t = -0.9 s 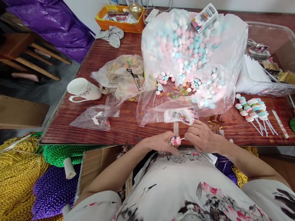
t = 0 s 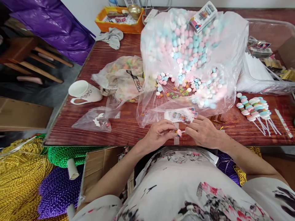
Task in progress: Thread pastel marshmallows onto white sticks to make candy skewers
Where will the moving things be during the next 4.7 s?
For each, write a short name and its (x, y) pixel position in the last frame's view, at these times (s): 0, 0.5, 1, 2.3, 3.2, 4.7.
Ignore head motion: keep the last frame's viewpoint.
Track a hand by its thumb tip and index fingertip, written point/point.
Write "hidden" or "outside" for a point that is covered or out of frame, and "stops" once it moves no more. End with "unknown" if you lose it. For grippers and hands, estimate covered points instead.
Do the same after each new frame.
pastel marshmallow skewer: (178, 133) (178, 133) (179, 134) (173, 135) (173, 138) (175, 129)
printed clear candy wrapper: (176, 132) (177, 133) (178, 134) (171, 135) (172, 140) (174, 130)
left hand: (177, 134)/(178, 132) (175, 137)/(173, 139) (179, 141)/(175, 143) (172, 140)/(169, 136) (181, 147)/(176, 142) (178, 135)/(177, 133)
right hand: (191, 130)/(191, 134) (190, 130)/(190, 134) (189, 134)/(188, 135) (187, 129)/(187, 132) (185, 129)/(183, 133) (191, 118)/(190, 114)

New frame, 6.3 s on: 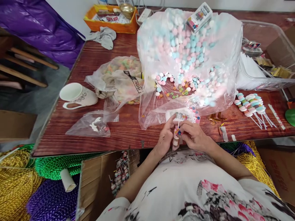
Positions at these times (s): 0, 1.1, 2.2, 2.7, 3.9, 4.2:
pastel marshmallow skewer: (177, 136) (169, 143) (175, 141) (188, 130) (179, 135) (180, 135)
printed clear candy wrapper: (176, 138) (167, 144) (173, 142) (186, 130) (178, 136) (178, 137)
gold twist tie: (222, 125) (222, 125) (222, 125) (222, 123) (185, 128) (187, 128)
left hand: (176, 131)/(179, 119) (178, 133)/(177, 139) (186, 133)/(179, 140) (191, 131)/(189, 133) (185, 128)/(185, 130) (187, 129)/(185, 132)
right hand: (181, 134)/(182, 137) (179, 127)/(179, 127) (188, 134)/(184, 134) (215, 130)/(214, 128) (187, 129)/(187, 128) (186, 132)/(188, 133)

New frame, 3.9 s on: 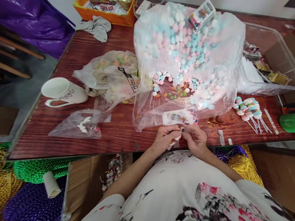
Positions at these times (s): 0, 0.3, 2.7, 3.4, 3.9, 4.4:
pastel marshmallow skewer: (176, 139) (176, 140) (179, 108) hidden hidden hidden
printed clear candy wrapper: (175, 141) (175, 141) (179, 106) hidden hidden hidden
gold twist tie: (182, 131) (184, 132) (177, 117) hidden hidden hidden
left hand: (182, 132)/(182, 135) (184, 134)/(182, 137) (183, 128)/(177, 107) unknown
right hand: (184, 134)/(184, 132) (184, 137)/(185, 138) (179, 122)/(180, 126) (137, 164)/(132, 165) (260, 118)/(258, 114) (273, 116)/(268, 116)

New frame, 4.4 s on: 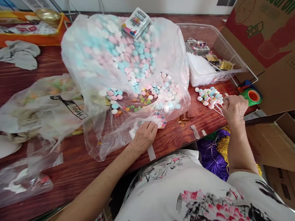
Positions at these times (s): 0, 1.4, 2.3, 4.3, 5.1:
pastel marshmallow skewer: (216, 98) (172, 125) (169, 133) (146, 148) (159, 150)
printed clear candy wrapper: (148, 125) (148, 131) (147, 142) (140, 153) (148, 158)
left hand: (154, 130)/(157, 128) (147, 135)/(142, 138) (143, 143)/(143, 147) (144, 154)/(147, 144) (158, 166)/(161, 150)
right hand: (228, 101)/(226, 102) (189, 124)/(188, 126) (186, 127)/(186, 131) (154, 148)/(151, 153) (169, 144)/(167, 145)

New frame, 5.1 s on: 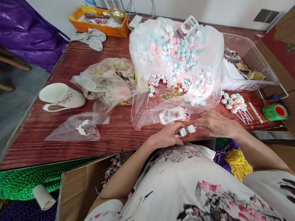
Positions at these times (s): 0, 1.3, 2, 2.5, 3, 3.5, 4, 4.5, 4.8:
pastel marshmallow skewer: (186, 131) (186, 128) (181, 127) (179, 122) (176, 127) (178, 123) (176, 128) (176, 132) (176, 125)
printed clear candy wrapper: (179, 133) (181, 130) (176, 129) (174, 126) (173, 129) (174, 125) (174, 130) (174, 134) (172, 126)
left hand: (183, 143)/(187, 132) (182, 132)/(185, 114) (182, 136)/(178, 134) (175, 129)/(172, 129) (181, 143)/(181, 130) (166, 126)/(167, 126) (172, 129)/(172, 128) (184, 139)/(178, 137) (169, 129)/(170, 129)
right hand: (198, 127)/(194, 128) (198, 124)/(197, 127) (195, 121)/(193, 124) (193, 117)/(191, 121) (187, 124)/(186, 127) (188, 120)/(190, 124) (184, 125)/(186, 128) (183, 130)/(184, 134) (188, 121)/(187, 125)

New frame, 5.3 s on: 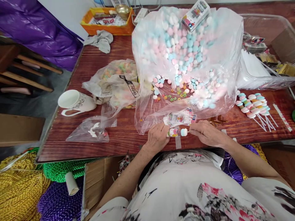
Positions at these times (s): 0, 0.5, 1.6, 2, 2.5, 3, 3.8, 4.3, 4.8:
pastel marshmallow skewer: (178, 132) (180, 134) (176, 134) (178, 132) (176, 132) (179, 141) (191, 139) (182, 147) (186, 134)
printed clear candy wrapper: (174, 132) (175, 134) (175, 134) (177, 132) (175, 133) (178, 143) (189, 140) (180, 148) (184, 134)
left hand: (168, 131)/(167, 133) (171, 130)/(169, 132) (176, 132)/(174, 134) (180, 133)/(178, 135) (183, 123)/(183, 126) (186, 130)/(184, 138) (191, 141)/(190, 141) (196, 143)/(189, 150) (193, 134)/(192, 138)
right hand: (190, 131)/(193, 136) (197, 135)/(197, 139) (181, 133)/(182, 133) (188, 132)/(185, 133) (192, 119)/(186, 111) (190, 126)/(186, 130) (194, 137)/(194, 143) (196, 142)/(194, 143) (227, 122)/(225, 123)

